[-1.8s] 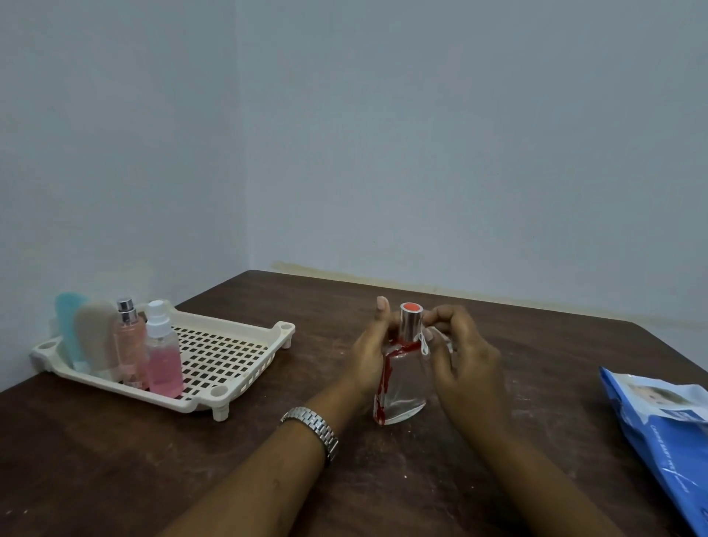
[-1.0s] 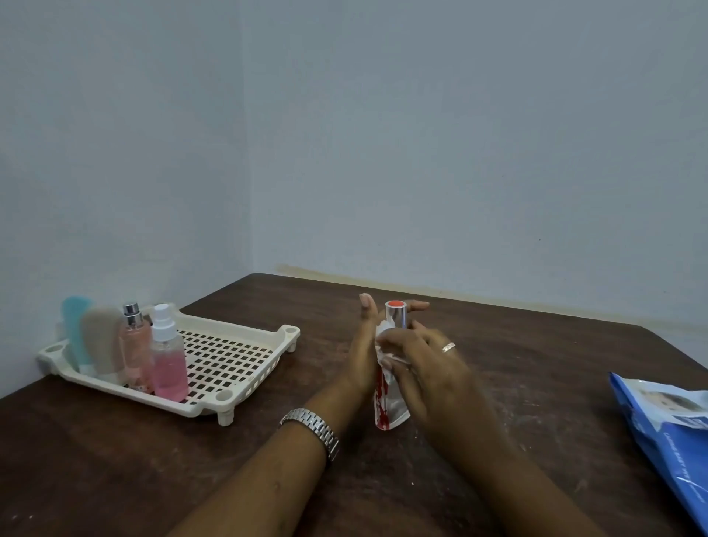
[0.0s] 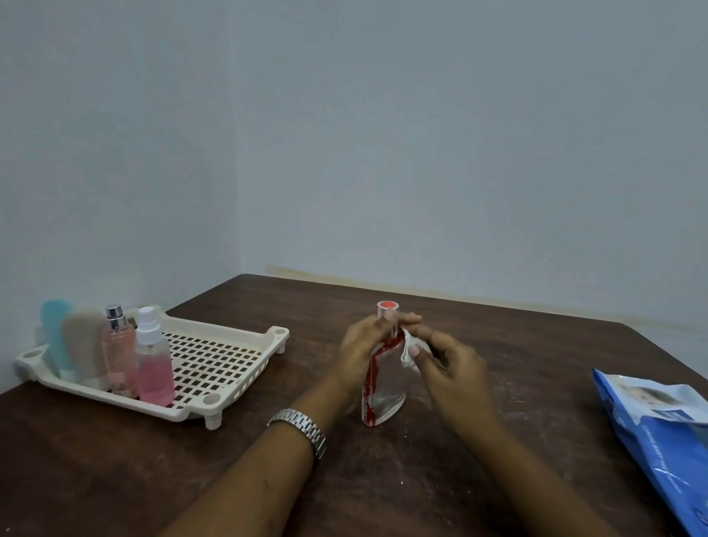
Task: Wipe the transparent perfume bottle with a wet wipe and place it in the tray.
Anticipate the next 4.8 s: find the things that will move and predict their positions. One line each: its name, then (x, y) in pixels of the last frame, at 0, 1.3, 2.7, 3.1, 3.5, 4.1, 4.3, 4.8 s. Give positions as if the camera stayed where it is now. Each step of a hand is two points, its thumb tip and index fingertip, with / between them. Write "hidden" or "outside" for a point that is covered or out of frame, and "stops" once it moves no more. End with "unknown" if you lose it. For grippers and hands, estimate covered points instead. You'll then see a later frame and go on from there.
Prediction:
clear perfume bottle with red trim: (384, 372) (360, 346) (349, 341) (361, 336) (393, 373) (374, 356) (367, 350) (360, 344)
crumpled white wet wipe: (414, 351) (408, 369) (380, 392) (366, 371) (412, 341) (412, 367) (404, 367) (394, 373)
left hand: (400, 309)/(418, 321) (334, 292)/(349, 308) (320, 289)/(334, 303) (345, 293)/(358, 309) (386, 309)/(401, 324) (354, 291)/(369, 310) (340, 292)/(359, 305) (326, 290)/(347, 296)
right hand: (410, 344)/(405, 318) (402, 360)/(403, 352) (373, 379)/(372, 373) (365, 380)/(354, 375) (408, 338)/(402, 327) (414, 356)/(394, 361) (405, 355)/(386, 356) (392, 366)/(378, 367)

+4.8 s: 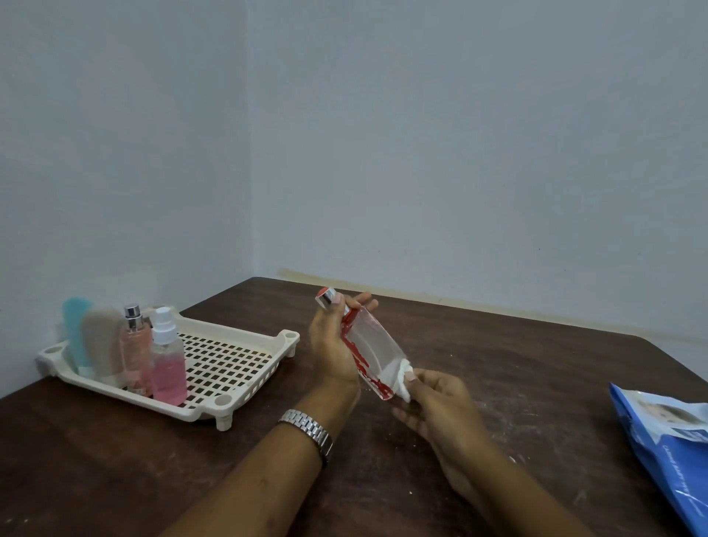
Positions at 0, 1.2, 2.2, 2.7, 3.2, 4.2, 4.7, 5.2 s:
clear perfume bottle with red trim: (371, 350) (385, 356) (388, 364) (385, 368) (380, 369) (374, 368) (376, 370) (370, 355)
crumpled white wet wipe: (404, 380) (424, 382) (385, 354) (389, 363) (405, 375) (389, 399) (408, 398) (418, 371)
left hand: (338, 295)/(359, 302) (381, 303)/(381, 314) (384, 306)/(404, 322) (371, 304)/(392, 324) (359, 306)/(384, 327) (369, 309)/(367, 311) (366, 313)/(364, 314) (328, 302)/(355, 317)
right hand: (402, 373)/(389, 373) (430, 358)/(410, 373) (386, 373)/(372, 354) (391, 373)/(379, 352) (404, 375)/(395, 360) (384, 405)/(388, 392) (406, 400)/(404, 391) (412, 378)/(419, 369)

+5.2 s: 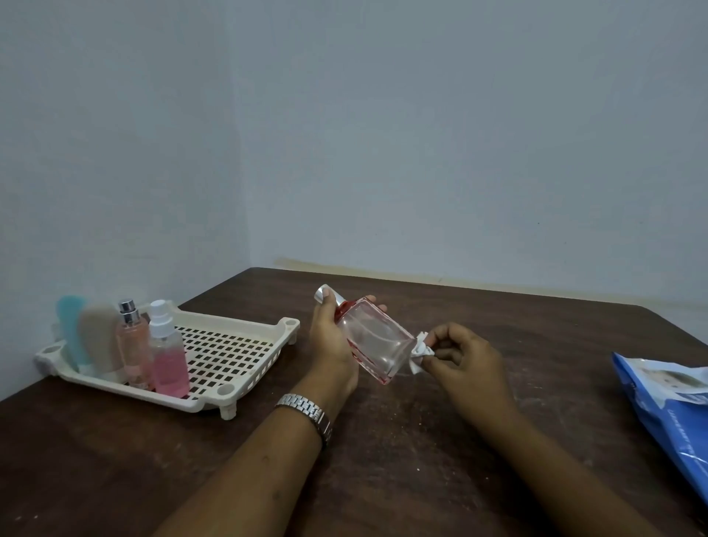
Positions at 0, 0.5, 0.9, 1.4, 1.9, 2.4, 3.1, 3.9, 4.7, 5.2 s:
clear perfume bottle with red trim: (372, 338) (360, 330) (353, 336) (340, 348) (204, 318) (203, 343) (203, 350) (202, 357) stops
crumpled white wet wipe: (420, 351) (389, 374) (405, 369) (398, 368) (321, 356) (308, 361) (314, 371) (437, 467) outside outside
left hand: (326, 287)/(355, 301) (307, 285)/(337, 296) (330, 276)/(335, 283) (365, 299)/(352, 297) (231, 263)/(206, 247) (230, 300)/(205, 277) (229, 296)/(222, 263) (366, 438)/(369, 410) outside outside
right hand: (415, 358)/(421, 349) (384, 382)/(392, 367) (401, 374)/(404, 351) (394, 373)/(397, 351) (319, 356)/(320, 342) (306, 365)/(300, 343) (339, 372)/(318, 357) (461, 473)/(439, 463) outside outside

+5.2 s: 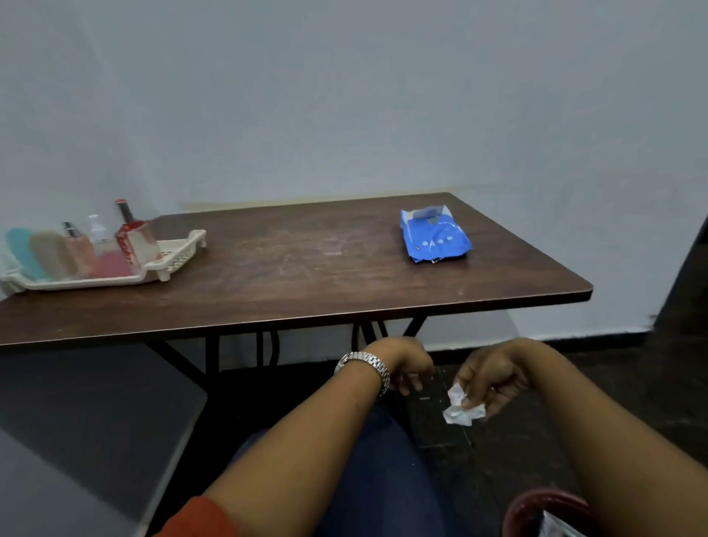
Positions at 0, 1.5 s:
left hand: (428, 372)/(428, 378) (523, 495)/(517, 492)
right hand: (469, 405)/(457, 404) (555, 517)/(555, 526)

